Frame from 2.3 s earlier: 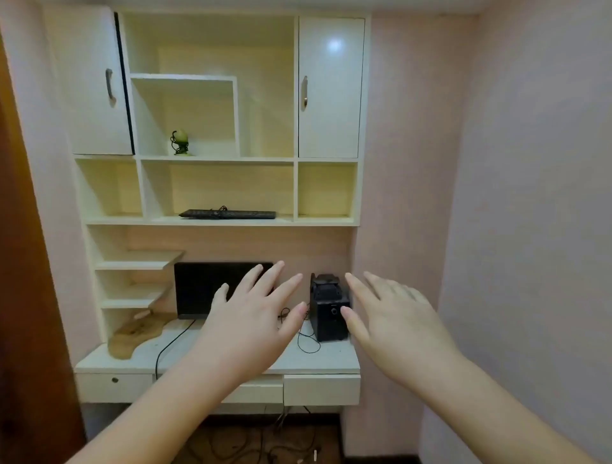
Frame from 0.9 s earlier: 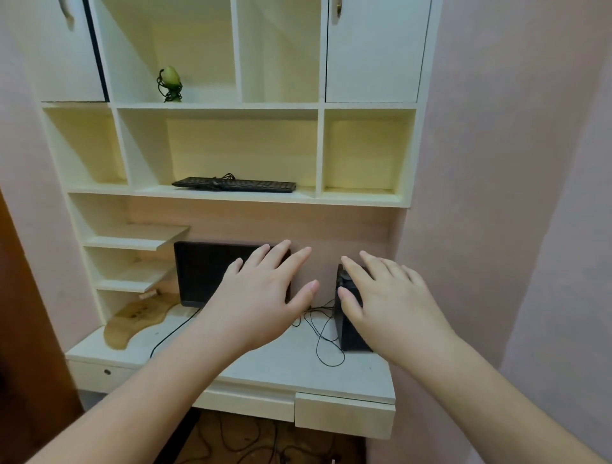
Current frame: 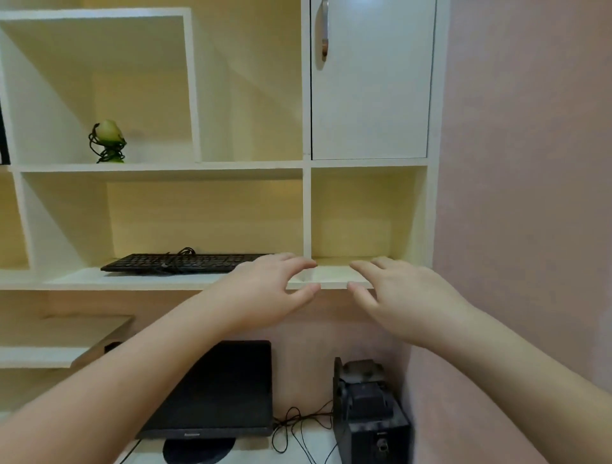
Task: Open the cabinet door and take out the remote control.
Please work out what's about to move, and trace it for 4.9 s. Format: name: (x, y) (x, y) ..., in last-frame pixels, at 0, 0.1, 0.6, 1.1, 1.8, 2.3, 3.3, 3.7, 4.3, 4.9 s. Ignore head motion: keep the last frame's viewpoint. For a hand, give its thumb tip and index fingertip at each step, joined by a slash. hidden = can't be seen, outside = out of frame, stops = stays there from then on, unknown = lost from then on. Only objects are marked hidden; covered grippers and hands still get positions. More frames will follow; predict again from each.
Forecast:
cream cabinet door with metal handle: (372, 59) (372, 59) (372, 59) (372, 59) (376, 41) (378, 31) (390, 17) outside outside outside
left hand: (323, 281)/(324, 260) (339, 259)/(338, 242) (331, 178)/(329, 163) (297, 141)/(298, 115) (305, 116)/(303, 92) (318, 107)/(312, 88) (357, 117)/(353, 109) (432, 104)/(441, 70) (468, 144)/(485, 115) (395, 139)/(408, 113)
right hand: (348, 278)/(347, 255) (359, 258)/(357, 238) (349, 184)/(348, 165) (323, 106)/(326, 85) (320, 37)/(317, 38) (326, 27)/(321, 29) (331, 70)/outside (416, 35)/outside (520, 63)/(525, 44) (490, 98)/(504, 46)

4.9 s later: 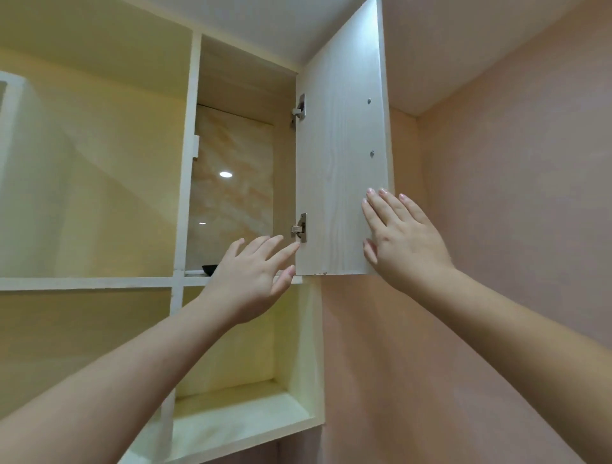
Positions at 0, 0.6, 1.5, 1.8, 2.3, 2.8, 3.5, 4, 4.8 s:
cream cabinet door with metal handle: (339, 156) (362, 161) stops
white and red remote control: (258, 272) (258, 272) (258, 272) (269, 272) (264, 272) (252, 258) (245, 244) (233, 273) (202, 449)
left hand: (291, 267)/(298, 239) (215, 288)/(229, 253) (257, 263)/(257, 248) (269, 270)/(257, 256) (262, 272)/(248, 264) (247, 258)/(240, 232) (232, 244)/(227, 228) (214, 279)/(212, 268) outside/(170, 427)
right hand: (368, 237)/(372, 199) (270, 261)/(272, 236) (293, 265)/(277, 244) (290, 265)/(273, 242) (291, 264)/(272, 244) (288, 262)/(274, 242) (279, 258)/(267, 253) (270, 277)/(261, 273) (262, 437)/(247, 420)

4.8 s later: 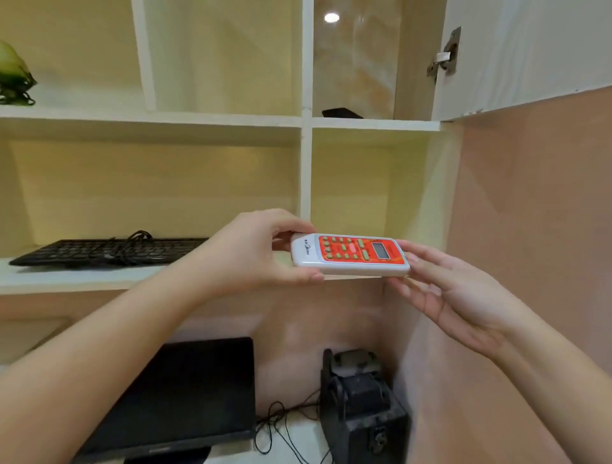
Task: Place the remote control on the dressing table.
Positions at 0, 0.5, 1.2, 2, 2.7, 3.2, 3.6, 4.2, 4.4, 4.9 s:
white and red remote control: (350, 255) (403, 343) outside hidden hidden hidden hidden hidden hidden hidden
left hand: (322, 280)/(322, 234) (382, 374)/(370, 323) unknown
right hand: (406, 254)/(386, 243) (458, 330)/(425, 316) outside unknown

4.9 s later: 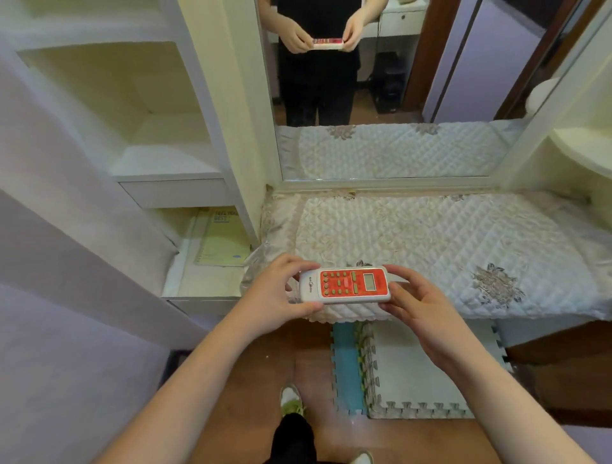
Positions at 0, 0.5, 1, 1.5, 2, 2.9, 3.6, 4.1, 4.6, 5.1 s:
white and red remote control: (345, 284) (316, 222) (331, 216) (336, 217) (335, 217) (333, 216) (333, 218) (333, 218) (333, 218) hidden
left hand: (324, 305)/(321, 264) (294, 236)/(297, 202) (315, 227)/(316, 201) (325, 225)/(322, 208) (323, 224)/(321, 208) (321, 225)/(312, 203) (316, 225)/(303, 215) (282, 247)/(263, 229) (207, 332)/(174, 313) outside
right hand: (386, 281)/(379, 268) (348, 219)/(344, 208) (358, 213)/(357, 206) (361, 214)/(356, 212) (361, 215)/(356, 211) (362, 214)/(357, 211) (345, 222)/(353, 220) (314, 227)/(318, 226) (243, 304)/(253, 290) outside/(69, 441)

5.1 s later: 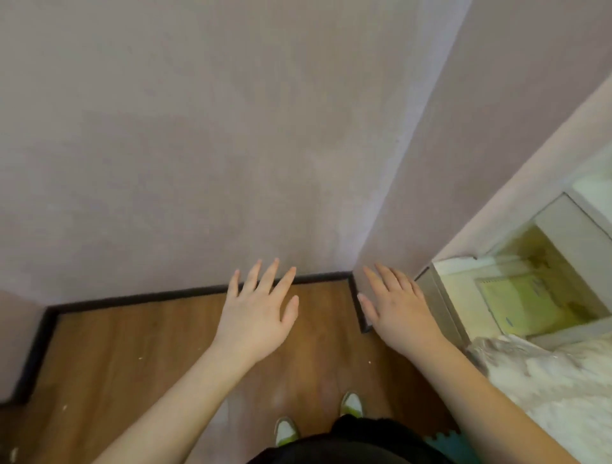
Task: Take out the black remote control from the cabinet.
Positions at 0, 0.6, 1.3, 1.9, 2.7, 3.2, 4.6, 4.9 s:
left hand: (296, 297)/(291, 269) (158, 310)/(132, 286) outside unknown
right hand: (361, 292)/(367, 267) (227, 275)/(224, 256) outside outside outside unknown

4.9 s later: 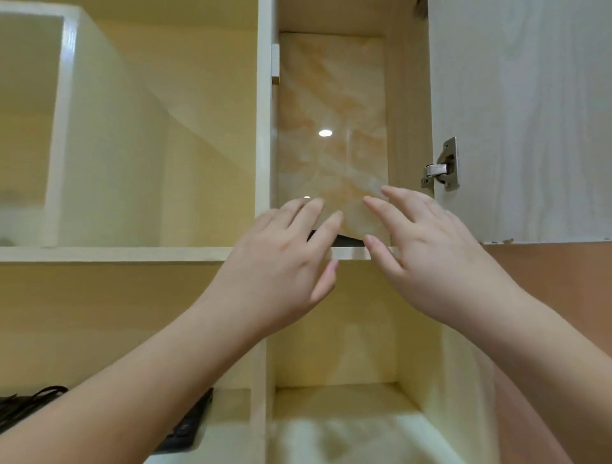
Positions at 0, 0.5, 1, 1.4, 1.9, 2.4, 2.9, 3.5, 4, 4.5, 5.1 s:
black remote control: (339, 240) (339, 240) (344, 234) (344, 228) (344, 193) (311, 209) (272, 317) outside hidden hidden hidden
left hand: (328, 257)/(319, 220) (341, 224)/(316, 222) (342, 233)/(323, 223) (344, 227)/(338, 199) (347, 202)/(333, 153) (303, 222)/(284, 164) (260, 328)/(256, 264) outside unknown
right hand: (367, 233)/(366, 196) (365, 201)/(348, 187) (374, 228)/(367, 230) (374, 231)/(364, 234) (376, 192)/(373, 187) (389, 207)/(361, 196) (378, 291)/(363, 289) outside unknown

